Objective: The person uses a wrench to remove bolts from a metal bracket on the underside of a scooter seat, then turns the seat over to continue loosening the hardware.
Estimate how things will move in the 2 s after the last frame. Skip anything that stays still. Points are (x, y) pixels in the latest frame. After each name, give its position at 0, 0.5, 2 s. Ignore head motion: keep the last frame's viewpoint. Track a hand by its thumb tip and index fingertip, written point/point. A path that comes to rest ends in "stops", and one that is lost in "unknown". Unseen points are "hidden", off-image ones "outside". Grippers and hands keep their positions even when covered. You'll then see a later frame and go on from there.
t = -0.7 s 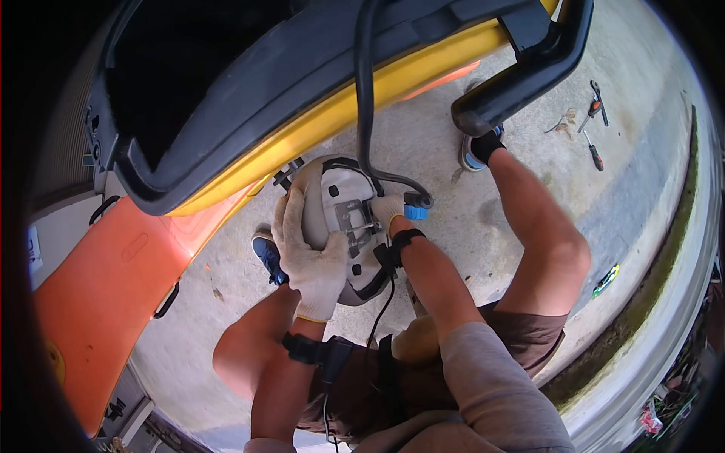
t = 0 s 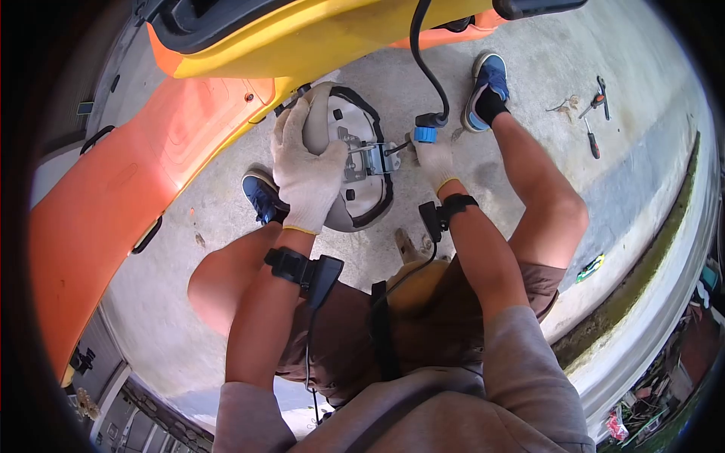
grey scooter seat with metal bracket: (348, 159) (347, 158) (333, 167)
left hand: (331, 139)/(303, 102) (332, 142)/(304, 104) (314, 192)/(289, 144)
right hand: (412, 132)/(410, 146) (383, 131)/(388, 140) (381, 109)/(395, 115)

